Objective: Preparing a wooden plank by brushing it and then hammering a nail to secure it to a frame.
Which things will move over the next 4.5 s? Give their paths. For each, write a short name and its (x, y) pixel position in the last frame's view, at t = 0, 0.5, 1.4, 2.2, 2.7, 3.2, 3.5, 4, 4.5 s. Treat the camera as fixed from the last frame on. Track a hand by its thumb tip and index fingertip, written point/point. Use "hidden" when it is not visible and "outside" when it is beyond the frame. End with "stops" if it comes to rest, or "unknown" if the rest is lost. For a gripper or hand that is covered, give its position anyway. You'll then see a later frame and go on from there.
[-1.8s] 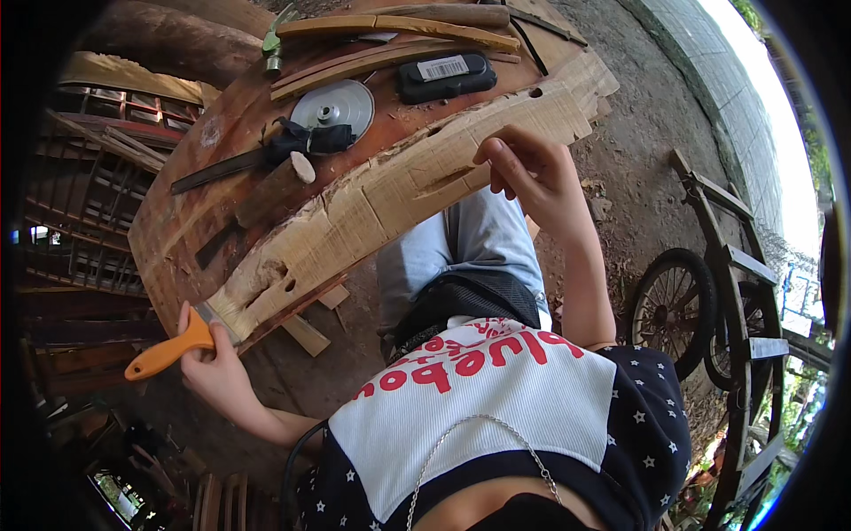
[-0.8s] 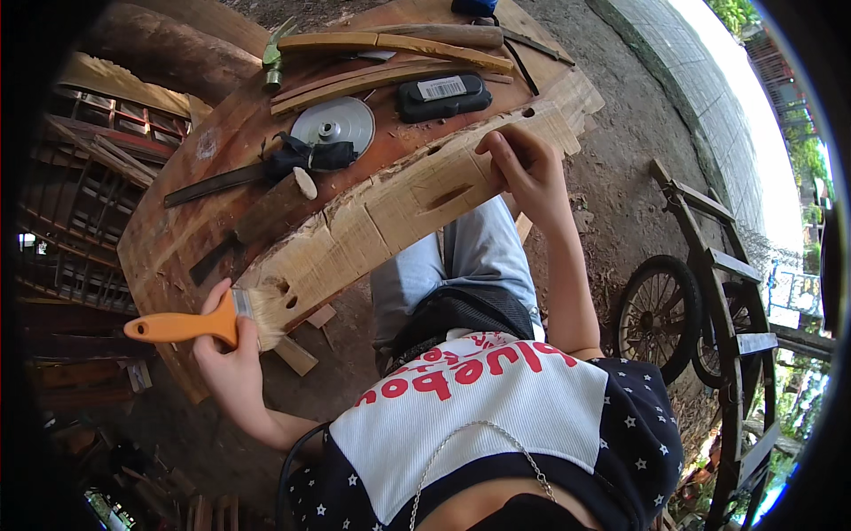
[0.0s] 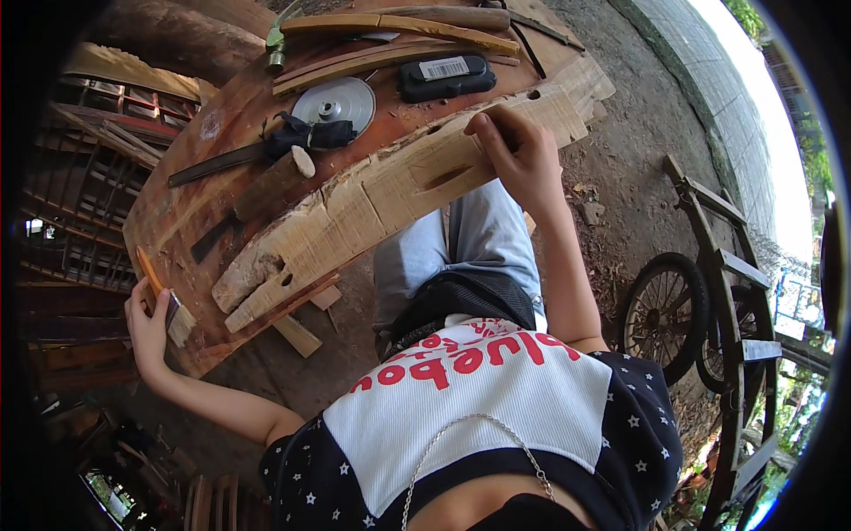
chisel with thick wooden handle: (258, 198) (268, 190) (149, 157) (470, 66) (466, 74) (455, 139) (459, 146) (450, 147) (561, 61)
curved flat wooden stick: (402, 24) (402, 24) (387, 21) (543, 111) (541, 114) (544, 120) (548, 130) (561, 133) (650, 10)
left hand: (157, 289)/(145, 277) (271, 206)/(257, 174) (203, 135)/(186, 114) (532, 37)/(521, 7) (534, 40)/(528, 12) (530, 40)/(520, 41) (537, 54)/(533, 39) (580, 44)/outside (583, 102)/(574, 35)
right hand: (475, 119)/(473, 127) (470, 132)/(467, 135) (444, 15)/(444, 4) (530, 53)/(520, 65) (528, 54)/(520, 69) (526, 47)/(513, 58) (530, 49)/(517, 59) (567, 57)/(552, 59) unknown

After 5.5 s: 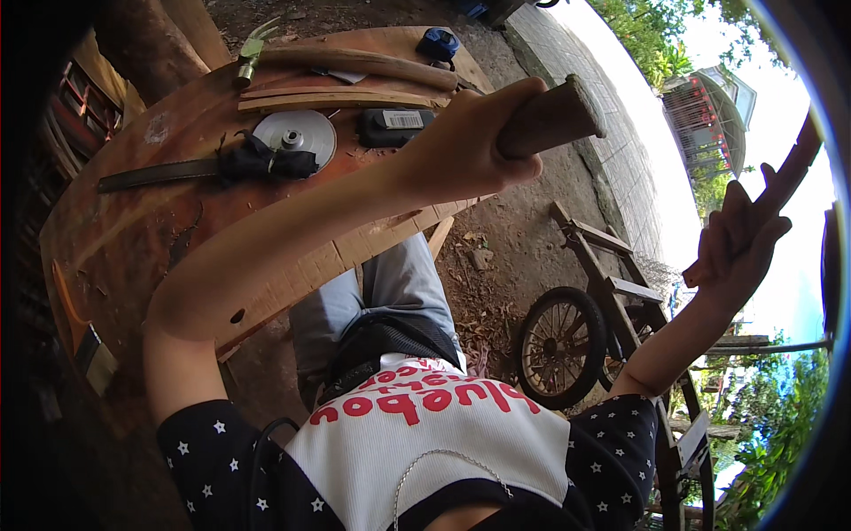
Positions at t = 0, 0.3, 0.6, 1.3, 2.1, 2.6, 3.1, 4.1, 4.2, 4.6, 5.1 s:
chisel with thick wooden handle: (529, 127) (530, 128) (529, 130) (532, 113) (497, 108) (526, 100) (527, 105) (543, 123) (540, 125) (544, 129) (546, 128)
curved flat wooden stick: (795, 166) (806, 229) (801, 222) (658, 91) (746, 215) (741, 213) (740, 215) (738, 218) (719, 204) (707, 184) (685, 124)
left hand: (530, 172)/(542, 89) (531, 175)/(545, 90) (530, 180)/(541, 96) (549, 149)/(549, 100) (526, 113)/(529, 39) (540, 119)/(530, 27) (537, 124)/(535, 65) (555, 149)/(560, 95) (551, 147)/(555, 94) (555, 149)/(562, 95) (555, 150)/(563, 105)
right hand: (725, 195)/(709, 175) (787, 223)/(769, 185) (785, 199)/(778, 177) (672, 138)/(648, 147) (757, 184)/(744, 197) (753, 176)/(741, 210) unknown

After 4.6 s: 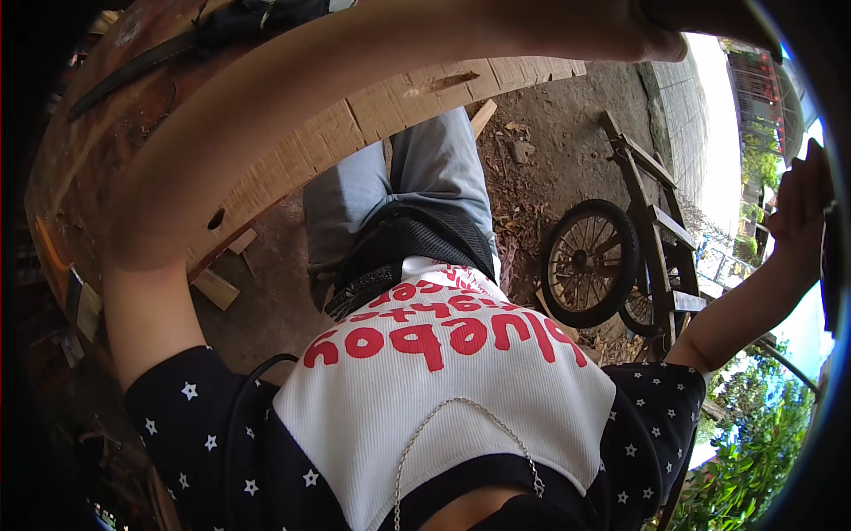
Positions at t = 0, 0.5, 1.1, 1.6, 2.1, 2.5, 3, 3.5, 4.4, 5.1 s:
chisel with thick wooden handle: (672, 15) (671, 15) (668, 9) (674, 14) (665, 7) (668, 7) (671, 5) (669, 4) (638, 7) outside
curved flat wooden stick: (804, 173) hidden (803, 237) hidden hidden (811, 216) (803, 210) (801, 194) (696, 56) (721, 38)

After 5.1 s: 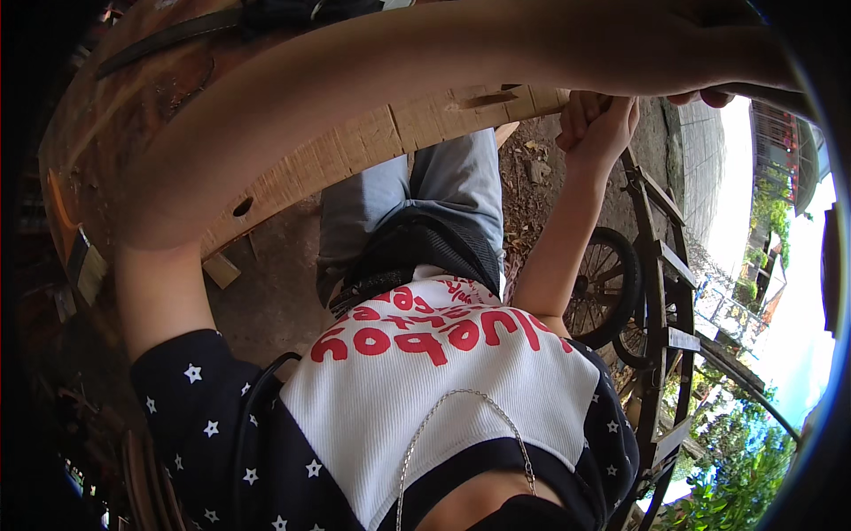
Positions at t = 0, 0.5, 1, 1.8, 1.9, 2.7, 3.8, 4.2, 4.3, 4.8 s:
chisel with thick wooden handle: (705, 27) (698, 16) (695, 15) (726, 77) (726, 79) (672, 56) (692, 57) (697, 60) (698, 62) (696, 74)
curved flat wooden stick: (751, 93) (747, 79) (746, 81) (820, 256) hidden hidden hidden hidden hidden hidden

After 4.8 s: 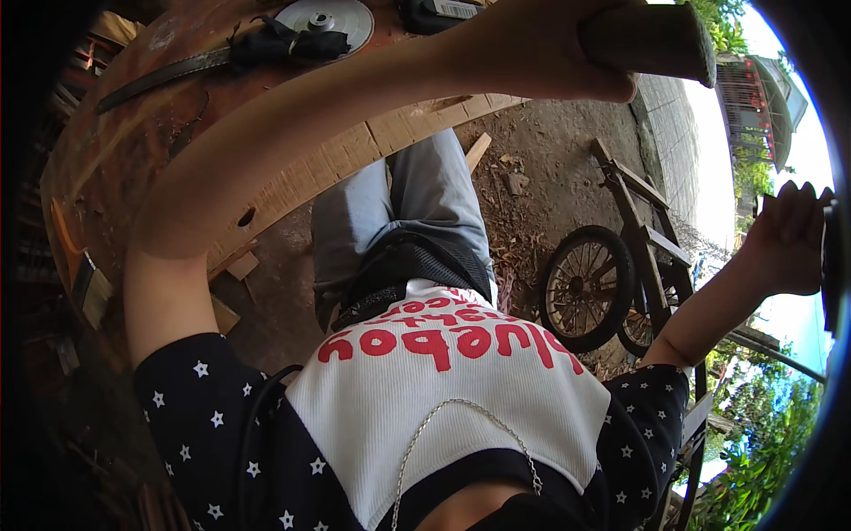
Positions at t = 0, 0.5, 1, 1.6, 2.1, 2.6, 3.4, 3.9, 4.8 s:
chisel with thick wooden handle: (616, 38) (607, 24) (613, 34) (618, 33) (619, 23) (614, 21) (610, 29) (477, 23) outside
curved flat wooden stick: (814, 212) (804, 212) (804, 198) (791, 216) (793, 137) (788, 122) (739, 69) (620, 13) (525, 92)
left hand: (616, 92)/(648, 28) (610, 68)/(637, 6) (613, 82)/(650, 19) (615, 64)/(640, 14) (621, 55)/(643, 4) (616, 61)/(639, 9) (617, 57)/(634, 8) outside (639, 64)/(637, 3)
right hand: (810, 191)/(790, 164) (757, 137)/(730, 116) (800, 191)/(775, 158) (802, 178)/(774, 132) (790, 153)/(766, 127) (788, 155)/(746, 114) (759, 130)/(718, 118) (597, 53)/(558, 58) (558, 48)/(530, 68)

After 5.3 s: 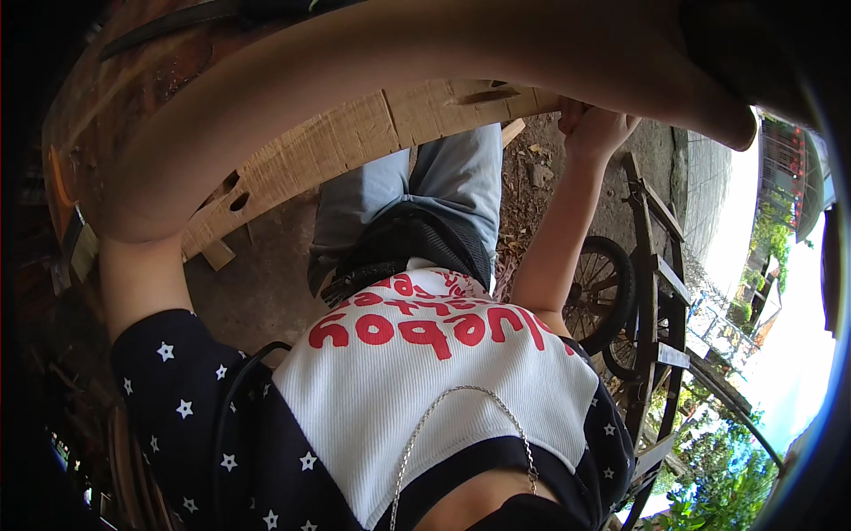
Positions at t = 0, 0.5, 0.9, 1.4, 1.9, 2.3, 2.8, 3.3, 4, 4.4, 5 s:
chisel with thick wooden handle: (729, 50) (731, 49) (733, 51) (733, 54) (735, 66) (706, 66) (706, 67) (714, 68) (719, 92) (723, 77) (724, 73)
curved flat wooden stick: (582, 106) hidden hidden hidden hidden hidden (819, 338) hidden hidden hidden hidden
left hand: (729, 145)/(745, 80) (739, 152)/(760, 92) (745, 144)/(763, 93) (748, 152)/(762, 95) (722, 155)/(766, 98) (687, 125)/(737, 60) (699, 118)/(723, 66) (699, 124)/(709, 89) (700, 141)/(718, 101) (700, 131)/(707, 97) (709, 125)/(708, 89)
right hand: (630, 66)/(591, 89) (614, 67)/(585, 74) (613, 67)/(588, 71) (617, 71)/(593, 78) (631, 78)/(602, 78) unknown

